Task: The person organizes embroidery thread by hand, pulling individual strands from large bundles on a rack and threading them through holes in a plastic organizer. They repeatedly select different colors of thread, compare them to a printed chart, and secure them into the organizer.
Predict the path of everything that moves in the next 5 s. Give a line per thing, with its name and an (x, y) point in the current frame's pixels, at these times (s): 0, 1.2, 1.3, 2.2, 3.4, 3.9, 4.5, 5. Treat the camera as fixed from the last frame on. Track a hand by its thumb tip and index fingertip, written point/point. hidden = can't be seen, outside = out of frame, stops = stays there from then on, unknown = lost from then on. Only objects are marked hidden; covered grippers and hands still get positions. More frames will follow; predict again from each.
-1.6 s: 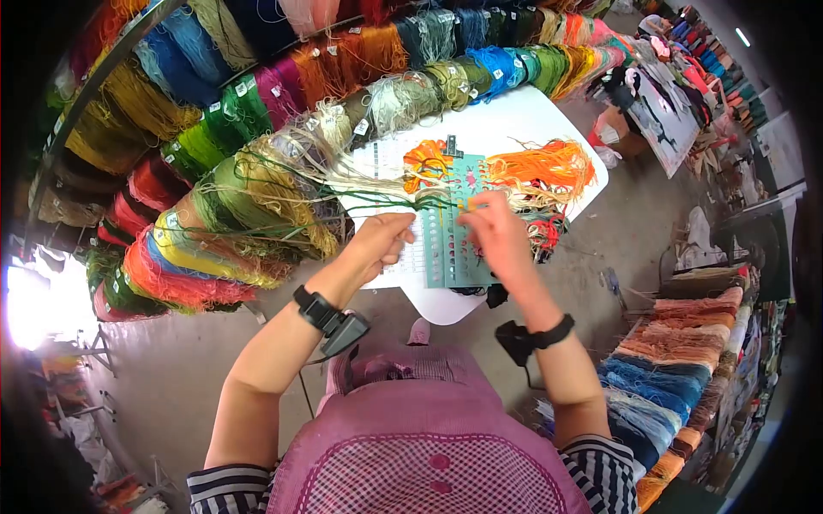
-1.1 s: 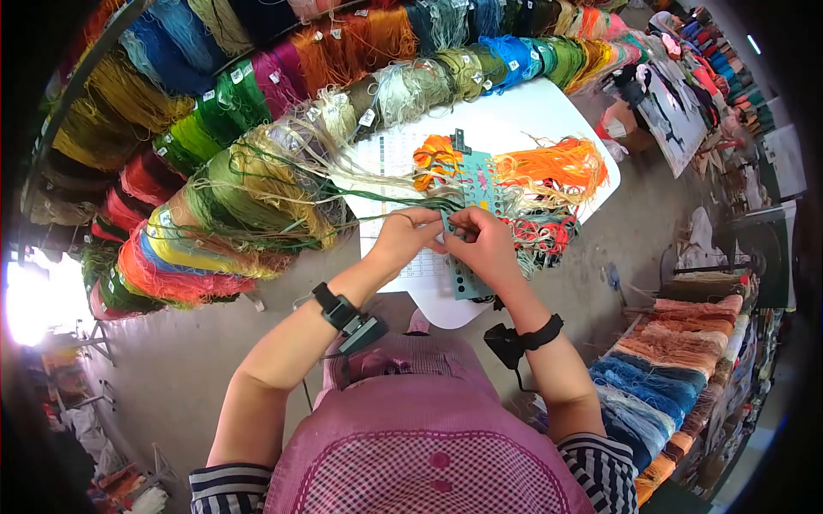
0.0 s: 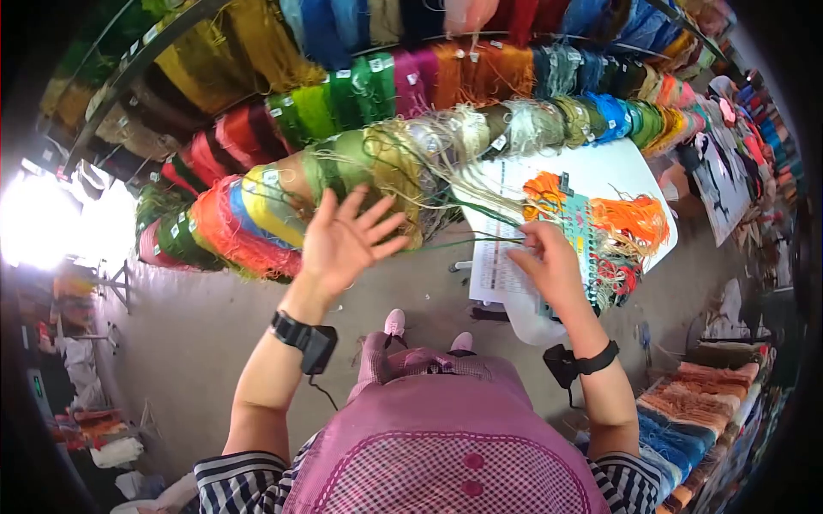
dark green thread strand: (469, 240) (541, 240) (541, 240) (490, 243) (467, 249) stops
dark brown thread strand: hidden hidden hidden hidden (228, 167) (219, 158) (209, 159) (204, 179)
left hand: (329, 189)/(371, 185) (471, 225)/(469, 206) (511, 237)/(510, 219) (561, 252)/(560, 256) (228, 155)/(221, 155) (211, 152)/(210, 157) (199, 159)/(205, 162) (194, 168)/(201, 173)
right hand: (508, 255)/(524, 230) (703, 274)/(701, 273) (635, 258)/(633, 256) (565, 266)/(572, 255) (558, 270)/(570, 247) (532, 251)/(539, 237) (489, 241)/(492, 234) (404, 226)/(406, 217)

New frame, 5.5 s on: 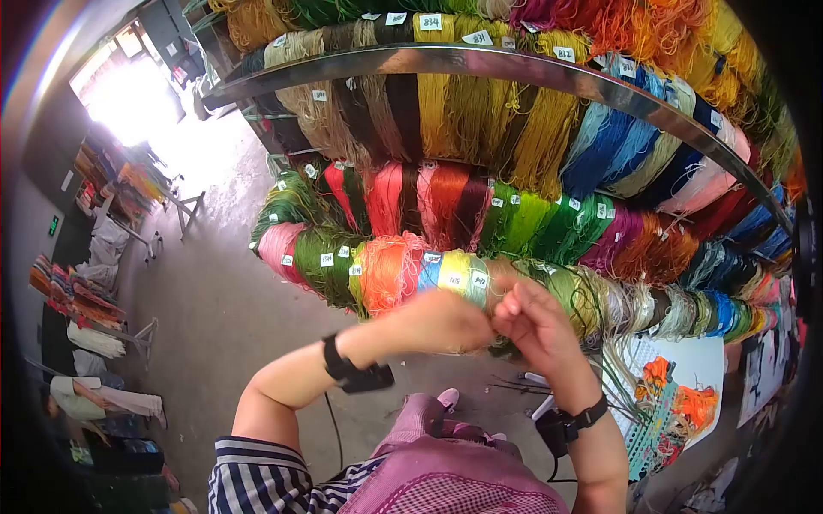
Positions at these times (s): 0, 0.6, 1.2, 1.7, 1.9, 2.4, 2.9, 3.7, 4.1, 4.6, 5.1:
printed paper color chart: (620, 392) (620, 392) (620, 392) (620, 392) (620, 392) (620, 392) (620, 392) (620, 392) (620, 392) (620, 392) (587, 415)
dark brown thread strand: (492, 321) (461, 271) (552, 346) (654, 443) (661, 442) (690, 464) (686, 464) (693, 459) (657, 443) (647, 438) (686, 445)
left hand: (476, 335)/(481, 334) (393, 181)/(384, 176) (513, 337)/(519, 324) (603, 418)/(621, 378) (591, 409)/(600, 393) (644, 438)/(643, 430) (655, 434)/(652, 430) (659, 427)/(661, 426) (651, 432)/(644, 433) (557, 373)/(540, 379) (570, 421)/(573, 408)
right hand: (520, 286)/(501, 283) (521, 301)/(518, 308) (530, 327)/(514, 329) (689, 415)/(690, 415) unknown

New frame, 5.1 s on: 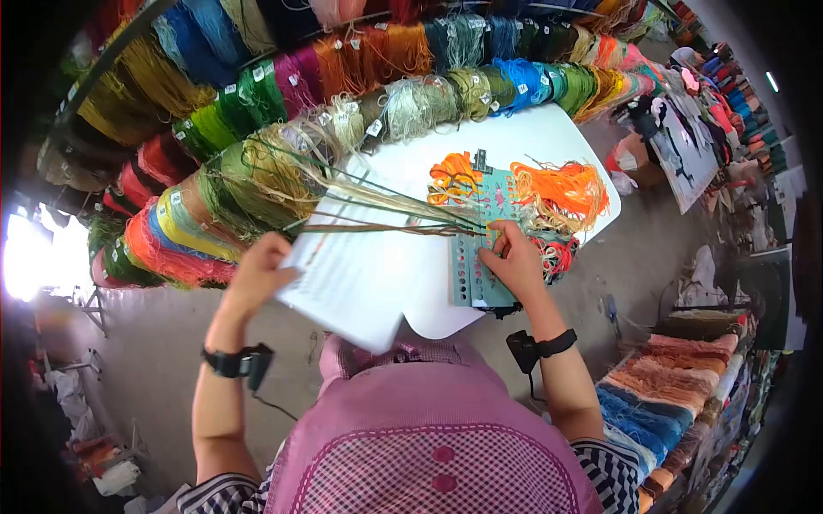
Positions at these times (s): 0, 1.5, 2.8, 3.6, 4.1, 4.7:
teal plastic thread organizer: (484, 238) (507, 301) (507, 301) (507, 301) (507, 301) (485, 239)
printed paper color chart: (354, 257) (446, 229) (438, 195) (424, 191) (424, 197) (349, 204)
left hand: (296, 270)/(292, 255) (368, 238)/(375, 259) (353, 93)/(355, 82) (346, 96)/(361, 96) (358, 179)/(365, 161) (295, 209)/(301, 190)
right hand: (485, 251)/(496, 226) (511, 272)/(510, 265) (508, 221)/(482, 220) (479, 249)/(484, 215) (485, 240)/(482, 212) (486, 245)/(518, 218)

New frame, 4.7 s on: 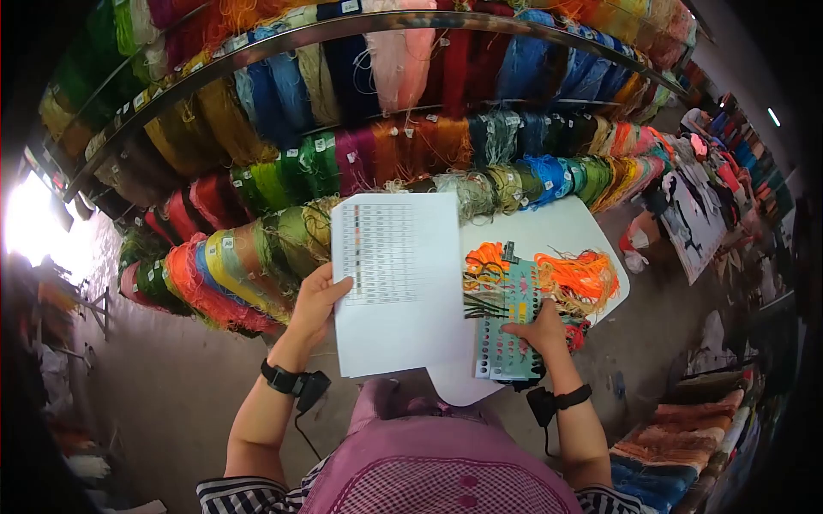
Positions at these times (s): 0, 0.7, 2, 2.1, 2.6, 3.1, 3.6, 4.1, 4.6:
teal plastic thread organizer: (509, 321) (643, 249) (535, 292) (533, 304) stops
printed paper color chart: (399, 283) (460, 294) (456, 274) stops
rust orange thread strand: hidden hidden (444, 155) (449, 148) (453, 180) (457, 168) (457, 166) (458, 273) (545, 291)
left hand: (353, 281)/(358, 265) (429, 290)/(429, 278) (437, 141)/(434, 144) (463, 165)/(457, 168) (465, 199)/(459, 200) (457, 157)/(464, 161) (448, 160)/(456, 164) (188, 298)/(191, 305) (452, 296)/(454, 303)
right hand: (510, 326)/(538, 303) (663, 244)/(665, 220) (551, 267)/(557, 253) (542, 250)/(544, 244) (461, 163)/(455, 171) (469, 167)/(461, 171) (470, 168)/(463, 172) (646, 264)/(645, 265) (623, 277)/(623, 274)

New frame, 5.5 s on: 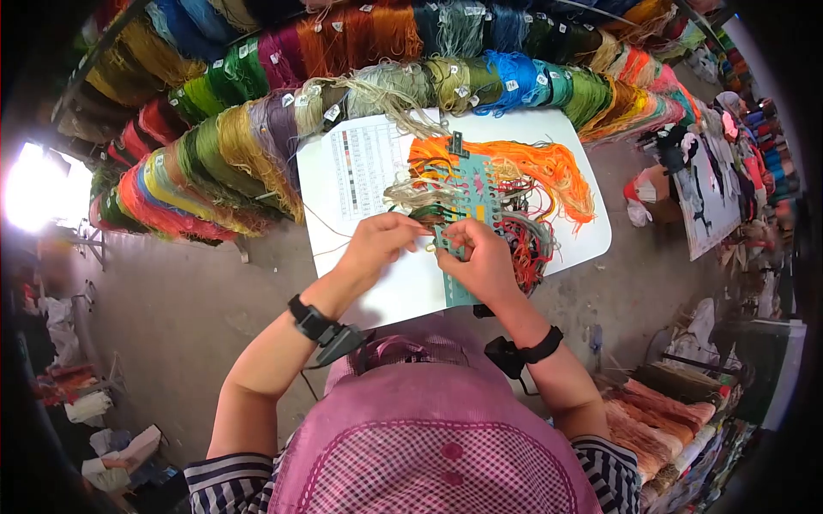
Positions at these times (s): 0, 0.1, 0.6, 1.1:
teal plastic thread organizer: (468, 229) (467, 228) (467, 223) (464, 210)
rust orange thread strand: (386, 235) (399, 234) (330, 216) (295, 209)
left hand: (414, 232)/(421, 232) (409, 227)/(422, 221) (221, 197)/(229, 197) (332, 155)/(407, 162)
right hand: (440, 255)/(454, 237) (439, 259)/(456, 231) (435, 255)/(457, 216) (377, 216)/(384, 208)

